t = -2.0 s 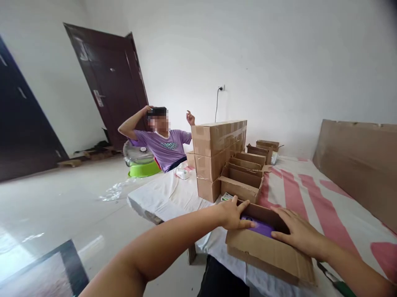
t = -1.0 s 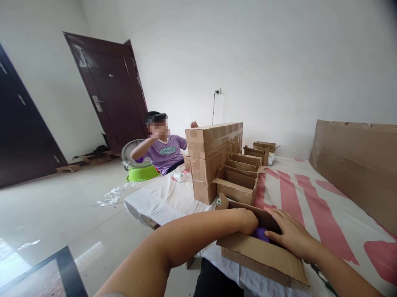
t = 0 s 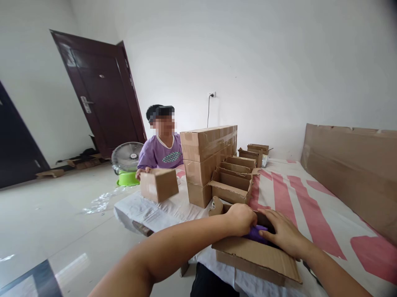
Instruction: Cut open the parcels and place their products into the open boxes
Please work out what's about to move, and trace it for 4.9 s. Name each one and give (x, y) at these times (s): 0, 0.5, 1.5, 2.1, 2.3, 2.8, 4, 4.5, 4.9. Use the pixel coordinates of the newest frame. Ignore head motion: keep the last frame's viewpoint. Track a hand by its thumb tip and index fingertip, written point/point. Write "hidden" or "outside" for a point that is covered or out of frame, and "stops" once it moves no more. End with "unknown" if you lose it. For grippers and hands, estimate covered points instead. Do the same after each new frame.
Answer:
open brown cardboard box: (254, 245) (252, 236) (251, 236) (217, 212) (219, 208) (221, 205) (234, 191) (235, 182) (235, 182)
purple tissue pack: (256, 233) (257, 190) outside (240, 249) (241, 246) (239, 238) (251, 225) stops
left hand: (250, 227)/(254, 226) (254, 173)/(255, 173) (215, 235)/(213, 214) (205, 230)/(196, 224) (206, 223)/(199, 216) (213, 224)/(197, 212) (231, 213)/(238, 204) (232, 199)/(239, 187) (234, 205)/(239, 194)
right hand: (260, 230)/(258, 211) (257, 188)/(260, 174) outside/(318, 268) (249, 258)/(241, 229) (248, 255)/(243, 228) (242, 249)/(245, 229) (252, 230)/(260, 229) (251, 231)/(259, 228) (250, 232)/(258, 227)

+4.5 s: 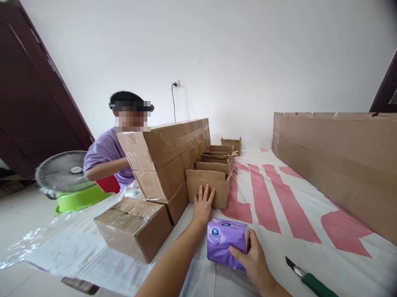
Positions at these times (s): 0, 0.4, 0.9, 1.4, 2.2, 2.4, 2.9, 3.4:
purple tissue pack: (228, 243) (227, 245) (226, 240) (203, 200) stops
taped cardboard parcel: (133, 228) (133, 228) (133, 228) (133, 228) (133, 228) (133, 228) (134, 227) (168, 259)
left hand: (208, 205)/(215, 190) (211, 212)/(216, 197) (202, 203)/(207, 199) (202, 213)/(194, 198) (212, 236)/(212, 222) (197, 274)/(205, 254) (107, 210)/(104, 210) (133, 252)/(131, 237)
right hand: (231, 246)/(239, 237) (230, 248)/(239, 237) (230, 245)/(237, 232) (234, 246)/(237, 230) (234, 254)/(232, 255) (230, 267)/(226, 266) (229, 270)/(225, 270) (235, 242)/(232, 245)

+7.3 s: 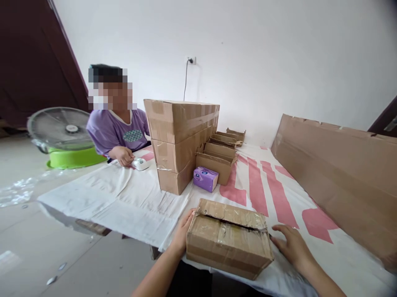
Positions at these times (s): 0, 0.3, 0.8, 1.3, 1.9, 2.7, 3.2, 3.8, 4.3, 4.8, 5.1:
green utility knife: hidden (287, 247) (222, 214) (258, 229) (292, 250) (313, 269) stops
right hand: (273, 236)/(272, 231) (288, 247)/(287, 244) (227, 215)/(219, 211) (263, 230)/(262, 237) (290, 245)/(284, 243) (243, 247)/(242, 224) (243, 246)/(245, 220) (241, 292)/(244, 279) (239, 250)/(237, 228) (238, 248)/(235, 233) (238, 248)/(235, 233)

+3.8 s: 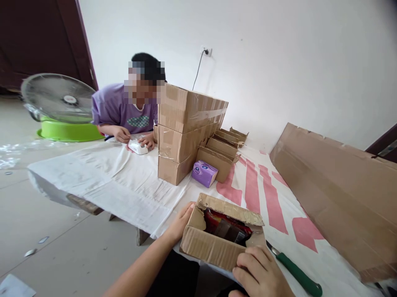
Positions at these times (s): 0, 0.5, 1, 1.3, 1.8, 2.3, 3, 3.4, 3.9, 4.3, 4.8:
taped cardboard parcel: (222, 231) (220, 233) (221, 231) (222, 236) (223, 235) (223, 236) (223, 237) (224, 234) (224, 236) (231, 239) (230, 236)
left hand: (197, 205)/(199, 211) (197, 205)/(200, 212) (193, 195)/(194, 197) (224, 220)/(229, 209) (222, 220)/(225, 218) (222, 220)/(227, 218) (229, 216)/(226, 219) (223, 218)/(224, 217) (212, 217)/(216, 221) (224, 238)/(228, 244) (227, 258)/(237, 254)
right hand: (234, 288)/(236, 275) (234, 248)/(234, 226) (233, 245)/(231, 230) (232, 245)/(230, 230) (231, 246)/(230, 230) (231, 245)/(230, 231) (232, 244)/(231, 231) (232, 245)/(231, 232) (232, 245)/(231, 233) (243, 248)/(242, 238) (310, 283)/(309, 294)

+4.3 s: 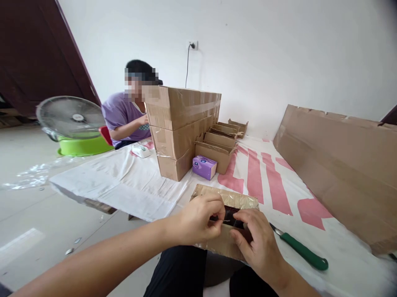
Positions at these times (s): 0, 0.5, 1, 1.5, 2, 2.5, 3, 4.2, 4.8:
green utility knife: (300, 247) (300, 239) (331, 269) stops
left hand: (216, 220)/(219, 225) (221, 238)/(230, 233) (225, 236)/(234, 227) (224, 244)/(221, 229) (228, 239)/(224, 216) (215, 211)/(214, 189) (206, 210)/(213, 189) (192, 187)/(193, 183) (195, 182)/(192, 198)
right hand: (235, 227)/(234, 219) (308, 256)/(308, 266) (322, 279)/outside (280, 247)/(276, 244) (225, 210)/(228, 211) (232, 215)/(241, 216) (244, 223)/(242, 216) (234, 214)/(236, 205) (233, 213)/(236, 206)

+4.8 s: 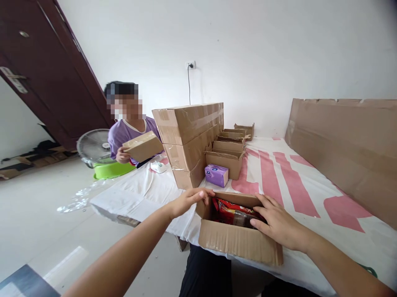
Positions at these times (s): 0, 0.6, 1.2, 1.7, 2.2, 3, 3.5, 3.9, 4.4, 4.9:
taped cardboard parcel: (239, 226) (241, 222) (242, 219) (242, 219) (226, 202) (218, 189) (221, 184) (218, 183) (218, 182) (222, 177)
red snack packet: (236, 214) (233, 213) (238, 147) (239, 187) (240, 232) (230, 211) (230, 210) (229, 209) (232, 209) (236, 206)
left hand: (208, 191)/(207, 207) (210, 217)/(214, 191) (230, 151)/(225, 144) (236, 246)/(245, 224) (219, 236)/(222, 233) (204, 206)/(203, 202) (202, 188)/(193, 177) (201, 180)/(193, 172) (213, 194)/(213, 195) (219, 183)/(217, 184)
right hand: (250, 219)/(252, 211) (252, 196)/(251, 201) (249, 139)/(255, 136) unknown

